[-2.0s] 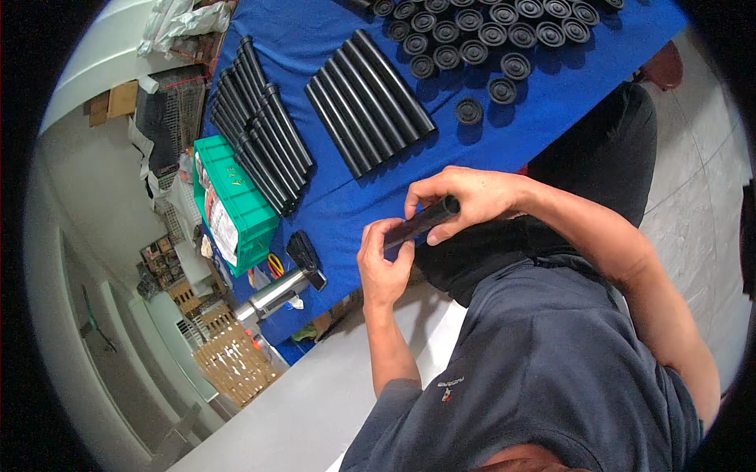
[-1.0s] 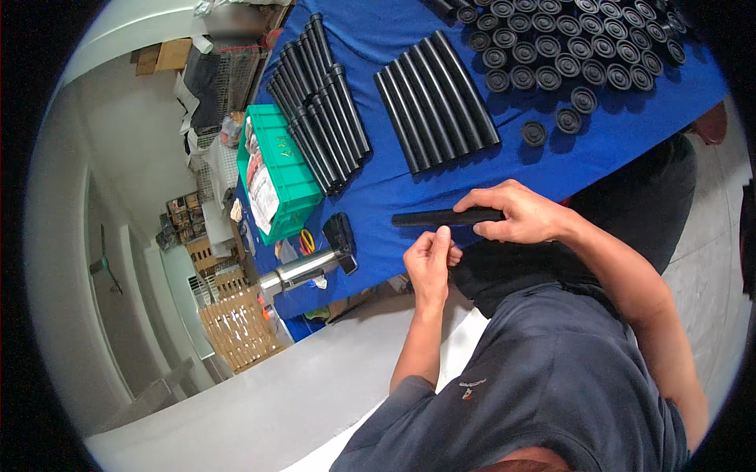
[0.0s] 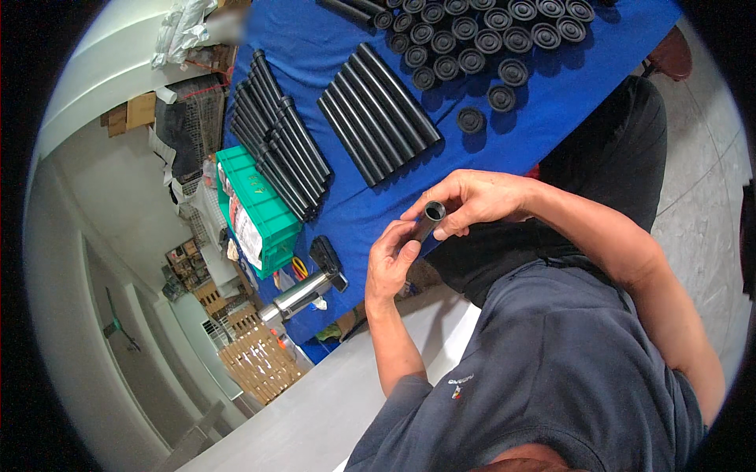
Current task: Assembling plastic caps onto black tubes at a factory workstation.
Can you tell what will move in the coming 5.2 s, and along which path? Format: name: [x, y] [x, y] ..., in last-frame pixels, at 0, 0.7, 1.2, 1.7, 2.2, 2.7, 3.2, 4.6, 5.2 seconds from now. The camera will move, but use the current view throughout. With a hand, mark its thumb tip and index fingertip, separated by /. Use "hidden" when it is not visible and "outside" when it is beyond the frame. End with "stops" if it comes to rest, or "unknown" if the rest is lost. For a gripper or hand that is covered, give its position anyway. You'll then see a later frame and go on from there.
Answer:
black plastic tube: [425, 225] [366, 235] [421, 214] [418, 221] [425, 231] [410, 225] [389, 212] [395, 211] [398, 202]
round black plastic cap: [471, 120] [471, 120] [471, 120] [471, 120] [471, 120] [471, 120] [475, 116] [459, 173] [465, 171]
left hand: [421, 244]/[417, 226] [368, 243]/[361, 222] [408, 226]/[394, 223] [423, 233]/[408, 220] [428, 247]/[414, 224] [405, 239]/[430, 234] [396, 210]/[397, 186] [421, 198]/[414, 181] [422, 190]/[418, 176]
right hand: [440, 239]/[407, 225] [437, 250]/[401, 201] [435, 230]/[413, 203] [432, 228]/[405, 211] [444, 241]/[420, 226] [434, 231]/[426, 208] [487, 125]/[462, 96] [460, 191]/[446, 163] [466, 188]/[450, 161]

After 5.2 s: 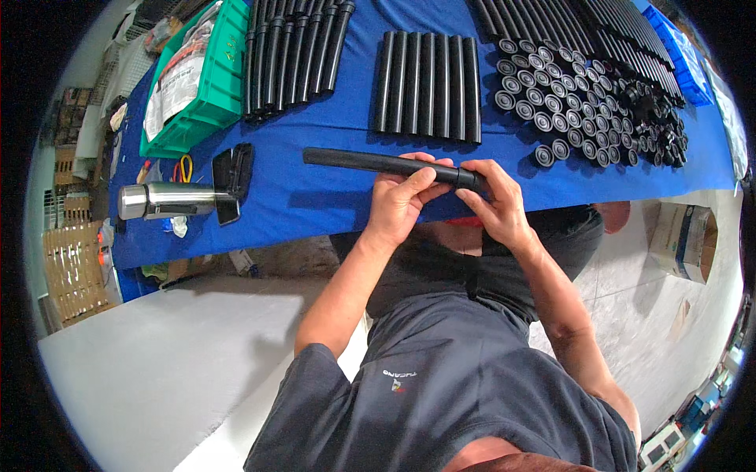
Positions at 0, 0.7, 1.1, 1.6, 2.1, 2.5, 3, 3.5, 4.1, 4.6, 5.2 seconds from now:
black plastic tube: [387, 164] [401, 170] [400, 180] [401, 174] [397, 175] stops
round black plastic cap: [471, 181] [483, 187] [474, 198] [468, 196] [468, 196] [464, 204] stops
left hand: [426, 169]/[429, 156] [392, 170]/[396, 154] [388, 185]/[384, 162] [385, 176]/[383, 158] [386, 178]/[383, 159] [388, 179]/[385, 158] [385, 176]/[384, 156] [386, 178]/[384, 157] [388, 180]/[387, 157] [391, 178]/[391, 157] [386, 175]/[389, 156]
right hand: [460, 194]/[465, 165] [458, 195]/[466, 170] [452, 202]/[452, 191] [450, 204]/[453, 180] [448, 206]/[454, 179] [445, 211]/[450, 186] [439, 206]/[447, 182] [440, 206]/[443, 189] [441, 205]/[442, 191] [441, 213]/[443, 189] [439, 216]/[441, 190]

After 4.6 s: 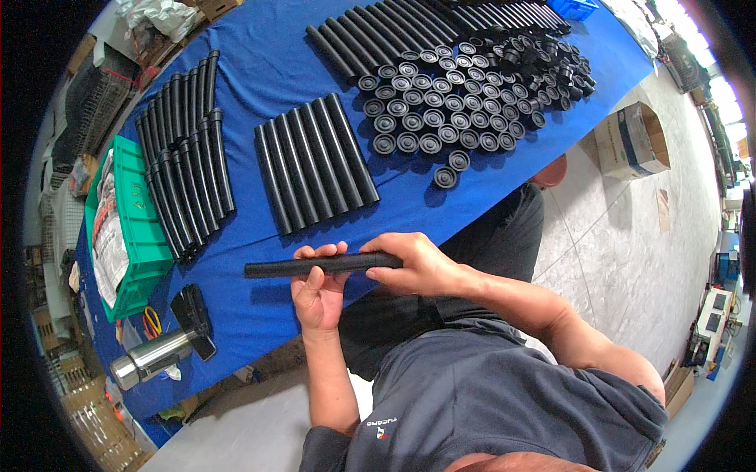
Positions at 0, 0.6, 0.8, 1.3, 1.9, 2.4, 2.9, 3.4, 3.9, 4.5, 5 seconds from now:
black plastic tube: [319, 265] [318, 267] [319, 263] [318, 266] [318, 264] [318, 265] [318, 265] [319, 263] [319, 264] [334, 261] [350, 280]
round black plastic cap: [389, 260] [388, 263] [385, 267] [387, 268] [383, 270] [389, 264] [389, 266] [385, 266] [390, 260] [412, 239] [403, 246]
left hand: [316, 271]/[308, 250] [310, 270]/[306, 250] [313, 267]/[310, 248] [315, 271]/[307, 251] [312, 269]/[307, 249] [312, 268]/[309, 249] [309, 266]/[307, 248] [310, 267]/[308, 248] [311, 266]/[309, 248] [300, 273]/[295, 258] [352, 297]/[343, 269]
right hand: [374, 281]/[366, 257] [373, 284]/[365, 259] [374, 281]/[366, 255] [371, 283]/[366, 259] [375, 284]/[363, 253] [374, 284]/[365, 256] [372, 280]/[365, 251] [376, 282]/[367, 257] [375, 279]/[369, 254] [394, 259]/[383, 238] [392, 268]/[374, 243]

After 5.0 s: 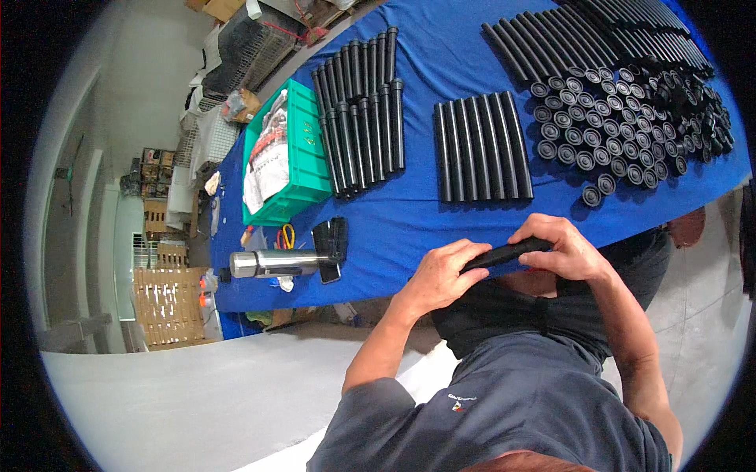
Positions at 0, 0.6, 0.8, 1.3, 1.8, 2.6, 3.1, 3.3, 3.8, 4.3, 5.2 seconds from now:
black plastic tube: [487, 258] [336, 157] [338, 155] [342, 155] [355, 151] hidden hidden hidden hidden hidden hidden
round black plastic cap: [540, 244] [335, 118] [339, 117] [342, 113] hidden hidden hidden hidden hidden hidden hidden
black plastic tube: [443, 152] [443, 152] [443, 152] [443, 152] [443, 152] [435, 152] [438, 151] [434, 152] [427, 199] [414, 223] [447, 221]
round black plastic cap: [591, 196] [591, 196] [591, 196] [591, 196] [591, 196] [583, 198] [553, 182] stops
left hand: [482, 274]/[484, 247] [362, 131]/[347, 131] [353, 132]/[346, 131] [360, 131]/[343, 126] [371, 126]/[356, 124] [437, 189]/[428, 179] [439, 189]/[432, 176] [439, 188]/[432, 176] [419, 242]/[402, 216] [408, 236]/[402, 217] [457, 238]/[455, 221]
right hand: [525, 260]/[517, 233] [537, 235]/[538, 216] [537, 234]/[539, 218] [538, 235]/[540, 220] [536, 232]/[538, 220] [585, 211]/[586, 183] [548, 197]/[558, 169] [555, 206]/[569, 177] [516, 240]/[518, 234] [510, 241]/[513, 233] [504, 273]/[497, 217]

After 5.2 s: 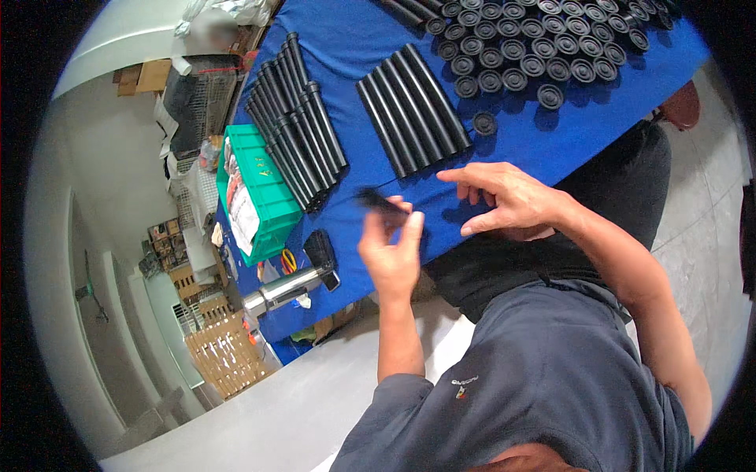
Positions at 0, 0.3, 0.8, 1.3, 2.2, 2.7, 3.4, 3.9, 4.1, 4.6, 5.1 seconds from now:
black plastic tube: [387, 208] [419, 214] [443, 206] [438, 219] [401, 213] [442, 207] [443, 217] [444, 216] [441, 214] [439, 213] [421, 196]
left hand: [408, 217]/[399, 202] [386, 220]/[397, 209] [436, 211]/[416, 198] [439, 236]/[424, 219] [415, 224]/[411, 205] [439, 223]/[442, 224] [442, 240]/[431, 220] [442, 237]/[429, 215] [436, 230]/[429, 214] [438, 230]/[434, 211] [429, 208]/[441, 194]
right hand: [468, 238]/[441, 179] [469, 233]/[438, 184] [466, 217]/[448, 186] [465, 225]/[444, 197] [465, 234]/[451, 195] [471, 215]/[457, 191] [466, 224]/[445, 196] [464, 223]/[452, 198] [464, 220]/[449, 197] [461, 216]/[458, 193] [462, 205]/[461, 185]

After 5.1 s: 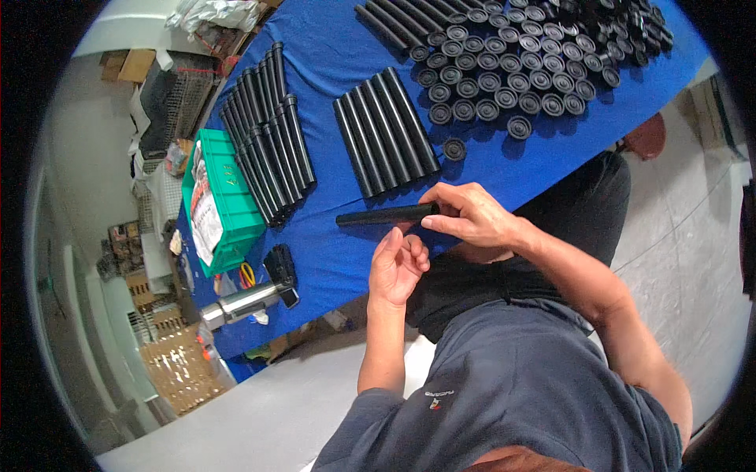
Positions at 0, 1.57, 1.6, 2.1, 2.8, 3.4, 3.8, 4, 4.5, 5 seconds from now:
round black plastic cap: [454, 149] [445, 200] [445, 200] [444, 202] [456, 203] [450, 212] [448, 224] [448, 218] [442, 223] [445, 217]
left hand: [394, 228]/[406, 216] [409, 216]/[404, 199] [408, 216]/[403, 199] [407, 212]/[406, 197] [388, 228]/[380, 211] [384, 234]/[375, 220] [382, 233]/[373, 217] [382, 233]/[373, 218] [385, 231]/[376, 215] [381, 234]/[371, 219]
right hand: [428, 226]/[426, 207] [446, 214]/[437, 188] [446, 215]/[437, 188] [445, 213]/[434, 188] [444, 217]/[442, 195] [434, 228]/[432, 205] [431, 237]/[428, 209] stops

